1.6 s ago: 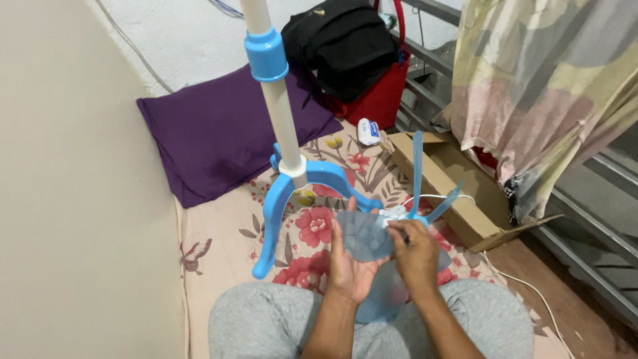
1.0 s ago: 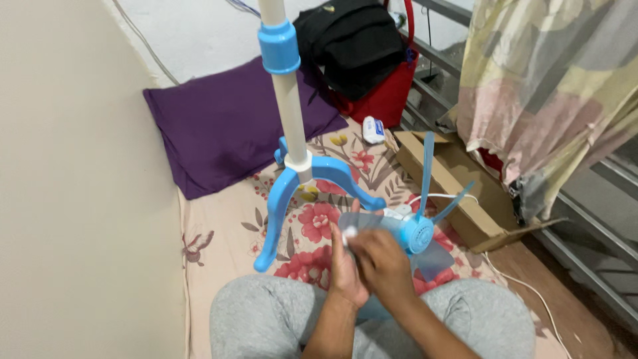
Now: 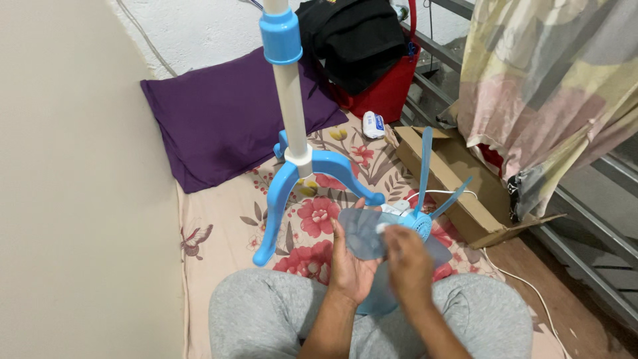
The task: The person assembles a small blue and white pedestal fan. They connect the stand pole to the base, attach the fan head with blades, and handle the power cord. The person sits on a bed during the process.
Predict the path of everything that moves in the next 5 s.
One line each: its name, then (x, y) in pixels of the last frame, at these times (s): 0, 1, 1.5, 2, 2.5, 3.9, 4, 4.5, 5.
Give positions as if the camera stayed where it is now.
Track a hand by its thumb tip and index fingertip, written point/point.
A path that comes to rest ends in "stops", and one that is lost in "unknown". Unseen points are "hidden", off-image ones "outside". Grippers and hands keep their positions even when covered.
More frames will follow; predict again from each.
small white wipe: (382, 228) (381, 233) (401, 223) (403, 228) (413, 227) (379, 237) (395, 228) (355, 236) (380, 233)
left hand: (331, 222)/(361, 201) (328, 226)/(359, 206) (328, 227)/(360, 207) (332, 226)/(363, 207) (346, 227)/(375, 207) (340, 228)/(370, 207) (340, 231)/(368, 211) (338, 225)/(361, 203) (347, 216)/(359, 201)
right hand: (387, 240)/(386, 229) (390, 252)/(386, 239) (402, 234)/(403, 226) (403, 236)/(405, 230) (411, 233)/(415, 229) (385, 251)/(385, 242) (394, 238)/(396, 230) (367, 249)/(363, 235) (390, 241)/(390, 233)

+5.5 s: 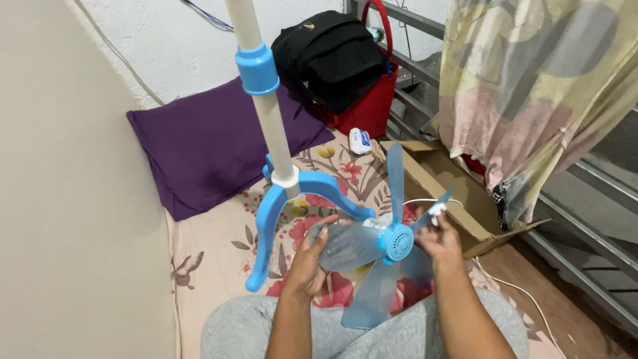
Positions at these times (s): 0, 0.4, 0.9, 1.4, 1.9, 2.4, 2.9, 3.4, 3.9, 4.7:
blue fan head with blades: (396, 241) (416, 226) (408, 242) (408, 243) (410, 244) (410, 245) (406, 241) stops
small white wipe: (437, 210) (446, 176) (413, 197) (357, 250) (354, 252) (336, 250) (361, 257) (345, 269) (376, 244) (393, 247)
left hand: (325, 230)/(335, 218) (307, 233)/(326, 214) (332, 233)/(360, 223) (320, 233)/(360, 228) (326, 236)/(362, 229) (305, 246)/(358, 226) (310, 243)/(357, 228) stops
right hand: (441, 214)/(438, 208) (451, 179)/(451, 171) (418, 198)/(417, 191) (361, 259)/(362, 254) (361, 266)/(358, 256) (342, 262)/(338, 253) (369, 263)/(369, 258) (356, 278)/(355, 271) (381, 258)/(378, 250) (395, 255)/(393, 246)

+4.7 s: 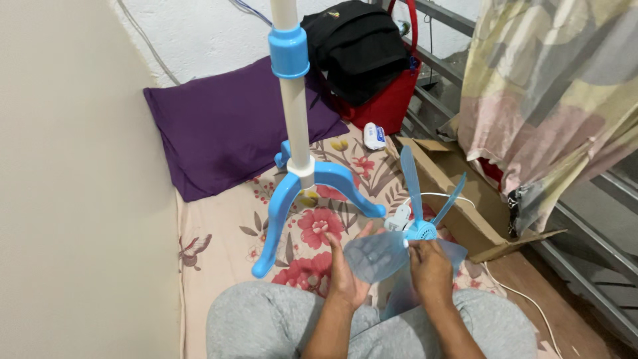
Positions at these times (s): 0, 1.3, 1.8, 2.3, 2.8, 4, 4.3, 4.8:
blue fan head with blades: (419, 233) (416, 232) (407, 240) (408, 231) (406, 222) (405, 228) (406, 234) (402, 240)
small white wipe: (407, 241) (383, 238) (415, 215) (418, 221) (406, 205) (417, 178) (410, 168) (408, 191)
left hand: (324, 234)/(372, 224) (321, 234)/(369, 221) (353, 205)/(359, 204) (391, 193)/(394, 195) (408, 210)/(392, 189) (395, 171)/(401, 173) stops
right hand: (408, 249)/(407, 241) (390, 253)/(384, 242) (418, 217)/(418, 211) (425, 222)/(423, 217) (414, 214)/(412, 207) (420, 196)/(417, 186) (416, 187)/(414, 180) (411, 206)/(408, 200)

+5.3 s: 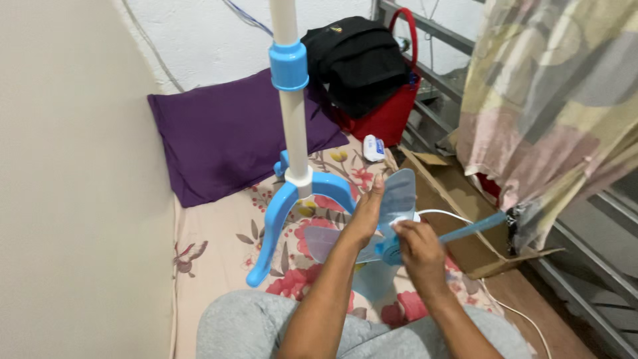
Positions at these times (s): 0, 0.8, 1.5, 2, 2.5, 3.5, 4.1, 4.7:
blue fan head with blades: (391, 247) (381, 235) (385, 236) (381, 235) (377, 233) (398, 239) (375, 249) (374, 245)
small white wipe: (397, 222) (393, 210) (377, 208) (383, 193) (372, 200) (457, 225) (400, 216) (378, 207)
left hand: (378, 179)/(385, 180) (345, 184)/(365, 172) (340, 184)/(364, 171) (340, 183)/(363, 171) (338, 180)/(361, 169) (336, 177)/(361, 167) (323, 204)/(307, 184) (347, 178)/(382, 179)
right hand: (399, 230)/(395, 224) (392, 219)/(393, 210) (380, 223)/(376, 213) (385, 205)/(383, 195) (377, 220)/(372, 209) (458, 231)/(458, 220) (408, 215)/(402, 206) (379, 219)/(380, 211)

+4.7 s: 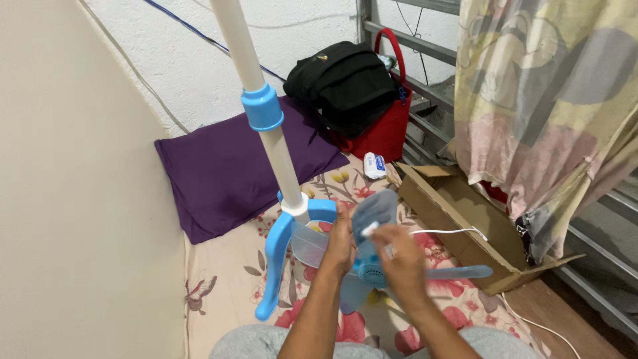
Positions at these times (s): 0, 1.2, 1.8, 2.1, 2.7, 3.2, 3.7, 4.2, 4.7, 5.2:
blue fan head with blades: (372, 268) (369, 274) (367, 278) (368, 278) (372, 273) (369, 273) (376, 277) (377, 275) (378, 261) (356, 287)
small white wipe: (370, 229) (361, 244) (363, 243) (358, 230) (371, 220) (365, 251) (375, 214) (373, 231) (452, 230) (344, 304)
left hand: (337, 203)/(374, 200) (323, 211)/(373, 202) (328, 213)/(373, 204) (330, 215)/(375, 209) (329, 224)/(370, 213) (326, 221)/(368, 209) (336, 227)/(372, 216) (342, 223)/(375, 217) (374, 216)/(389, 223) (298, 275)/(327, 263)
right hand: (373, 242)/(373, 233) (378, 250)/(363, 239) (377, 246)/(367, 243) (374, 239)/(364, 236) (382, 231)/(378, 228) (371, 257)/(369, 254) (387, 220)/(387, 224) (383, 240)/(379, 239) (457, 226)/(453, 217) (350, 307)/(348, 300)

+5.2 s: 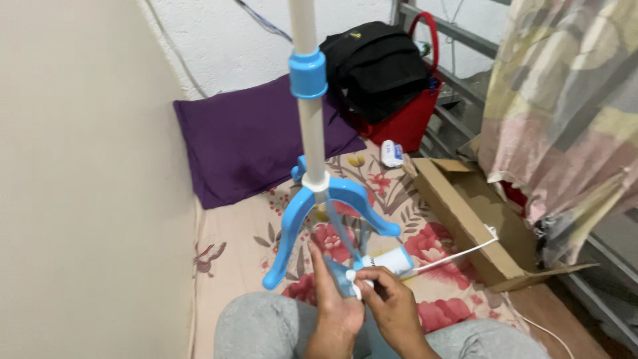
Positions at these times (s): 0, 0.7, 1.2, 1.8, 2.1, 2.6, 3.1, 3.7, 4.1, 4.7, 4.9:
blue fan head with blades: (367, 267) (360, 263) (375, 264) (412, 240) (401, 211) (402, 223) (413, 221) (404, 206) (413, 213) (421, 208) (422, 194)
small white wipe: (354, 282) (339, 275) (425, 250) (453, 243) (467, 238) (395, 243) (428, 254) (414, 258) (503, 177) (542, 196) (456, 260)
left hand: (310, 250)/(339, 241) (302, 247)/(334, 239) (387, 280)/(347, 250) (424, 267)/(392, 208) (411, 197)/(390, 185) (410, 202)/(417, 207) (417, 191)/(428, 201) (406, 176)/(418, 186) (417, 204)/(423, 183) (433, 203)/(428, 170) (438, 177)/(422, 165)
right hand: (359, 286)/(358, 278) (349, 280)/(348, 271) (431, 249)/(428, 243) (460, 247)/(455, 240) (473, 243)/(472, 235) (406, 246)/(401, 238) (440, 253)/(440, 242) (421, 264)/(419, 258) (514, 181)/(515, 172) (541, 205)/(541, 201) (468, 257)/(464, 253)

